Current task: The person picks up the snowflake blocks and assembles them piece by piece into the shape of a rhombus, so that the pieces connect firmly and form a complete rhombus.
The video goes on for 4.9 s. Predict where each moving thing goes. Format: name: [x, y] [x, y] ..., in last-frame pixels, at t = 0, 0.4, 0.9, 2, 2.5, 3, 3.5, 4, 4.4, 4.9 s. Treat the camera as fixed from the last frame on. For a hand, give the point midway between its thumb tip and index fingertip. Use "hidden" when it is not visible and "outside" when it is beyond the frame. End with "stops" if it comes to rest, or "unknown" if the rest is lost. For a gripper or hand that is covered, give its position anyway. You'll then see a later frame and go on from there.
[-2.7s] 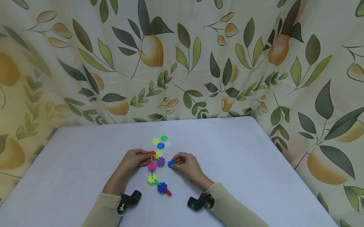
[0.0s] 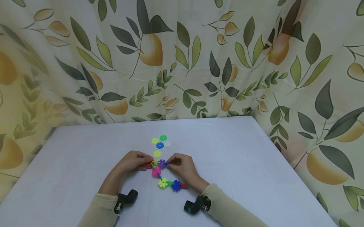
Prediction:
white snowflake block: [167, 144] [167, 144] [167, 144] [167, 144] [167, 144] [167, 144] [168, 144] [173, 149] [173, 155] [171, 161]
right hand: [173, 164] [173, 163] [170, 164] [176, 142] [176, 141] [173, 143] [176, 143] [180, 147] [181, 153] [178, 159]

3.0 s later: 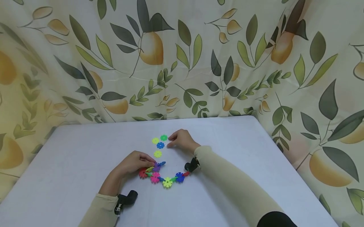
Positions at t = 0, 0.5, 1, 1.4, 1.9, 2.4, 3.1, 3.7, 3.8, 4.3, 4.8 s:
multicolored snowflake block assembly: [155, 178] [155, 178] [156, 178] [156, 178] [156, 177] [157, 178] [157, 178] [155, 182] [154, 183] [149, 184] [145, 183]
blue snowflake block: [163, 163] [163, 164] [163, 164] [163, 164] [164, 164] [165, 164] [165, 166] [160, 169] [160, 169] [152, 169] [145, 168]
white snowflake block: [167, 144] [168, 144] [173, 149] [174, 155] [172, 161] [170, 162] [170, 164] [165, 165] [164, 165] [157, 164] [150, 162]
right hand: [174, 143] [176, 143] [180, 147] [181, 153] [179, 159] [177, 160] [177, 162] [173, 162] [172, 162] [169, 154] [163, 153]

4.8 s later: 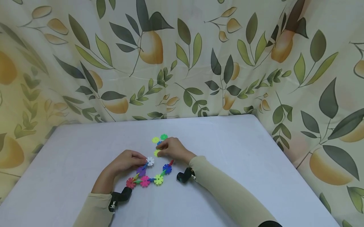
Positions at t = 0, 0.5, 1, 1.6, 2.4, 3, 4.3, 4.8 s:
yellow snowflake block: [157, 153] [159, 153] [162, 156] [162, 160] stops
left hand: [154, 162] [155, 162] [156, 161] [159, 161] stops
right hand: [163, 152] [165, 153] [169, 154] [170, 159] [169, 161] [170, 155] [167, 143] [168, 143]

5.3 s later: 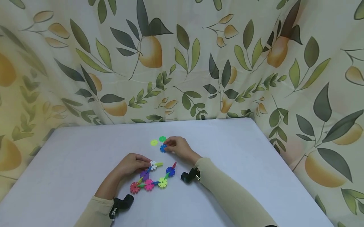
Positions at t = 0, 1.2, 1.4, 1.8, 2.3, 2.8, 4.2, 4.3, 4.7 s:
multicolored snowflake block assembly: [149, 185] [137, 177] [138, 177] stops
blue snowflake block: [149, 170] [140, 163] stops
white snowflake block: [153, 165] [145, 159] stops
yellow snowflake block: [159, 165] [151, 158] stops
blue snowflake block: [163, 148] [159, 156] stops
left hand: [157, 163] [150, 157] [151, 157] [151, 157] [152, 156] stops
right hand: [170, 147] [166, 153] [165, 154] [165, 156] [165, 155] [164, 155] [170, 134] [169, 134] [168, 139]

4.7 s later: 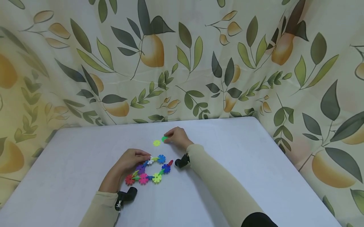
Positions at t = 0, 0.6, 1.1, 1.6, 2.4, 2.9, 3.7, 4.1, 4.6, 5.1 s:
green snowflake block: [165, 139] [167, 140] [169, 148] [170, 154] [168, 157] stops
left hand: [157, 157] [157, 157] [157, 157] [157, 156] [157, 156] [158, 155] [168, 156] stops
right hand: [170, 139] [173, 138] [176, 146] [177, 153] [176, 155] [175, 156] stops

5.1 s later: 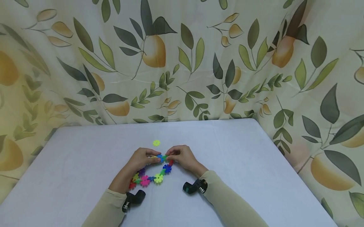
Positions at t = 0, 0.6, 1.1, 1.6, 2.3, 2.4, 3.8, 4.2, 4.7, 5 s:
multicolored snowflake block assembly: [145, 181] [141, 180] [130, 180] [130, 180] [131, 181] [131, 180] [131, 180] stops
blue snowflake block: [160, 158] [157, 158] [147, 158] [147, 158] [148, 158] [148, 158] hidden hidden hidden hidden
green snowflake block: [165, 158] [163, 158] [153, 158] [154, 158] [155, 158] [155, 158] hidden hidden hidden hidden
yellow snowflake block: [156, 143] [156, 143] [156, 143] [156, 143] [158, 143] [159, 144] [161, 155] stops
left hand: [167, 157] [164, 157] [155, 157] [155, 157] [156, 156] [156, 155] [156, 154] [157, 154] stops
right hand: [172, 157] [172, 149] [164, 140] [163, 142] [164, 141] [165, 142] [168, 152] stops

